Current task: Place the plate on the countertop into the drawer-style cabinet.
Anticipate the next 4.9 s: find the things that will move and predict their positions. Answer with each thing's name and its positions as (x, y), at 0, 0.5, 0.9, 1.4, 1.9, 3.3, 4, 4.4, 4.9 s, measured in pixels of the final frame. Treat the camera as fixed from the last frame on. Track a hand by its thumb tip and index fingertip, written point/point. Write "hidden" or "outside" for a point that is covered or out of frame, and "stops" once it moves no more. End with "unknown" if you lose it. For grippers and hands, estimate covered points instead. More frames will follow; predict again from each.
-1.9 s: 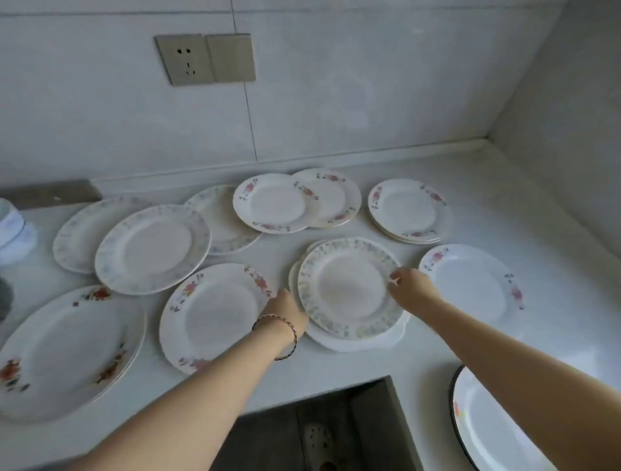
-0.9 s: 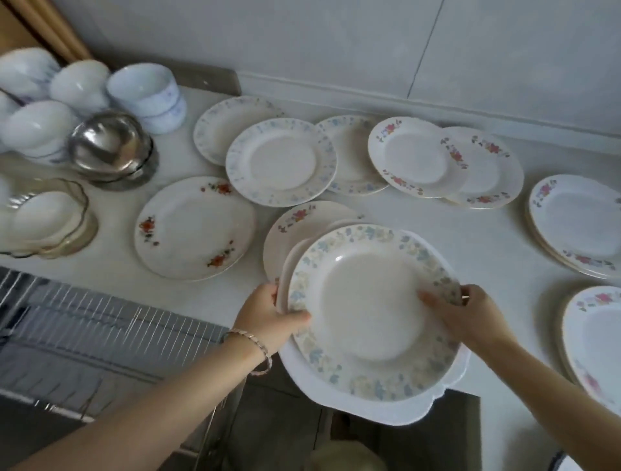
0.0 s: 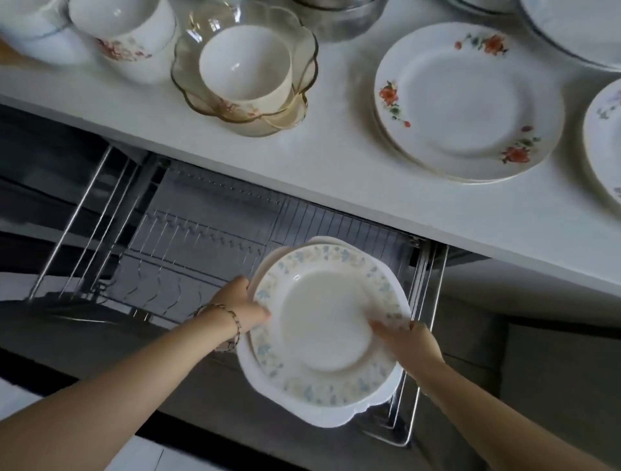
plate stack with pastel floral top plate and scalloped base: (327, 328) (352, 270) (356, 270) (376, 263) stops
large white plate with pink flowers: (605, 141) (605, 141) (605, 141) (605, 141) outside (332, 352) (351, 276) (354, 273) (359, 271)
left hand: (267, 313)/(263, 302) (305, 267)/(300, 258) (311, 272)/(300, 250) (352, 273)/(361, 269) (620, 189)/(572, 172) (243, 353)/(262, 314) (306, 268)/(304, 250) (314, 280)/(298, 252) (322, 288)/(316, 278)
right hand: (373, 322)/(392, 321) (394, 275)/(403, 276) (401, 287)/(407, 274) (430, 302)/(411, 292) outside (397, 352)/(400, 325) (395, 282)/(398, 277) (398, 289)/(410, 273) (392, 305)/(396, 288)

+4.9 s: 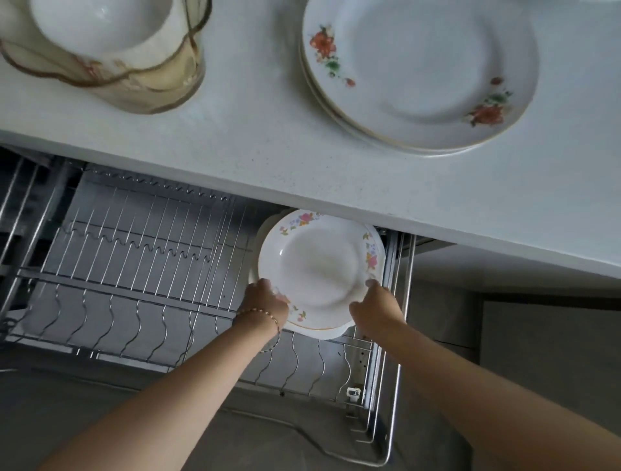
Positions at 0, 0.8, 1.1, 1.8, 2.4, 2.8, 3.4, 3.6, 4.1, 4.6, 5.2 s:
large white plate with pink flowers: (321, 269) (343, 271) (343, 271) (343, 271) (343, 271) (343, 271) hidden hidden hidden hidden hidden
white plate with blue floral rim: outside outside outside (576, 15) (262, 349) (258, 341) (319, 276) (321, 276) (321, 266) (333, 269) (333, 269)
left hand: (279, 295)/(272, 283) outside outside (468, 66)/(405, 68) (96, 408)/(107, 339) (169, 353)/(179, 321) (262, 274)/(257, 254) (262, 277)/(257, 252) (280, 289)/(267, 268) (308, 194)/(320, 185) (339, 94)/(313, 90)
right hand: (361, 306)/(364, 284) outside outside outside (389, 340)/(380, 266) (325, 355)/(331, 312) (356, 304)/(372, 283) (357, 313)/(371, 294) (347, 319)/(356, 310) (433, 264)/(414, 248) (485, 71)/(482, 81)

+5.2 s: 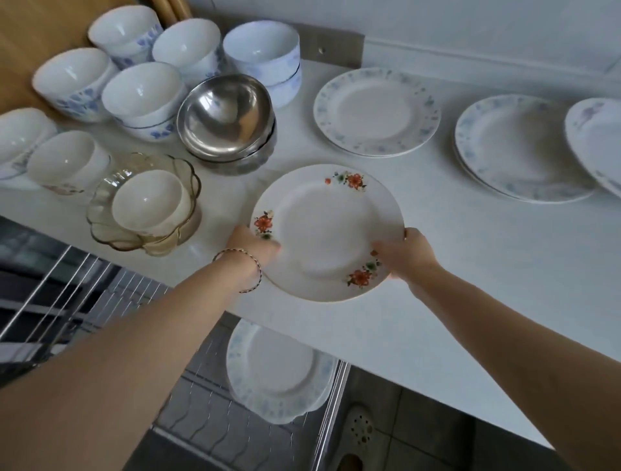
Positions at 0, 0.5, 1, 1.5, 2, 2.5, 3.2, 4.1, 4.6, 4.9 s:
white plates with orange flowers: (327, 232) (241, 343) (213, 422) (290, 355) stops
left hand: (277, 244)/(266, 237) (183, 385)/(164, 375) (155, 429)/(152, 410) (240, 351)/(233, 330) (211, 375)/(221, 390) (215, 411)/(231, 381) (219, 414)/(232, 384) unknown
right hand: (374, 241)/(381, 243) (296, 351)/(307, 328) (247, 441)/(264, 423) (307, 386)/(324, 386) (288, 394)/(294, 422) (257, 430)/(257, 416) (272, 403)/(267, 401) (288, 434)/(289, 430) (376, 423)/(369, 411) (611, 293)/(584, 288)

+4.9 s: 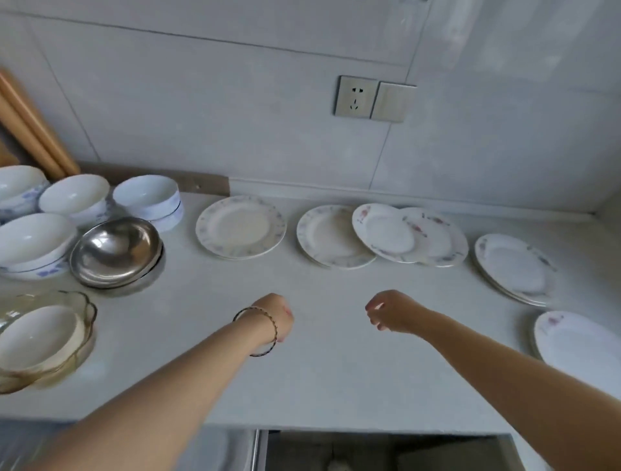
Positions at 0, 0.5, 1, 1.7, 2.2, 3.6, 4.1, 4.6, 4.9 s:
small white plate with pink flowers: (389, 232) (393, 231) (376, 239) outside outside outside stops
white plates with blue floral rim: (335, 236) (335, 236) (335, 236) (335, 236) (335, 236) (335, 236) (341, 236) (339, 255) (287, 314)
left hand: (281, 321)/(289, 328) (362, 248)/(348, 242) (355, 267)/(343, 249) outside outside (242, 344)/(251, 346) (313, 262)/(304, 257) (317, 285)/(305, 273) (259, 369)/(243, 346)
right hand: (372, 313)/(367, 314) (404, 258)/(401, 260) (397, 271)/(395, 263) outside outside (324, 346)/(324, 344) (366, 241)/(368, 243) (368, 261)/(371, 256) (327, 315)/(330, 306)

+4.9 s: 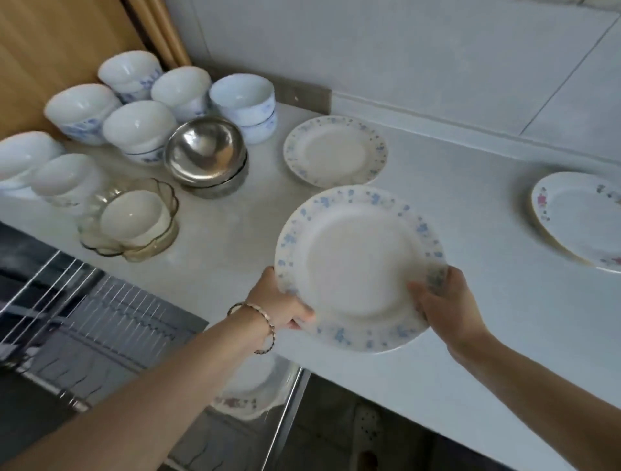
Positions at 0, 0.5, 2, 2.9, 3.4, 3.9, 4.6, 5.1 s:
white plates with blue floral rim: (360, 268) (71, 446) (233, 362) (239, 357) stops
black-rimmed plate with red tulips: hidden hidden hidden outside outside outside outside (221, 372)
left hand: (312, 317)/(302, 285) (30, 458)/(47, 419) (199, 378)/(195, 349) outside outside outside (133, 419)/(110, 445) (197, 348)/(205, 343)
right hand: (411, 286)/(416, 274) (145, 464)/(182, 447) (258, 405)/(271, 394) outside outside outside outside/(237, 462) (269, 383)/(266, 379)

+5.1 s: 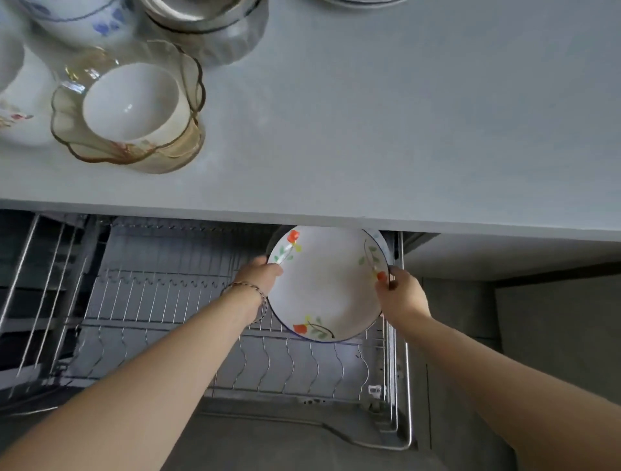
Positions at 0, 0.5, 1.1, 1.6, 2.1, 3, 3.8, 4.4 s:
large white plates with pink flowers: outside outside outside outside outside outside (215, 387) (183, 302)
left hand: (279, 272)/(282, 267) (289, 265)/(290, 252) (476, 234)/(495, 237) outside outside (603, 301)/(553, 240) (102, 447)/(109, 378) (126, 318)/(132, 287)
right hand: (382, 275)/(374, 275) (384, 280)/(373, 270) (571, 268)/(542, 262) outside outside outside (297, 370)/(315, 349) (235, 310)/(232, 310)

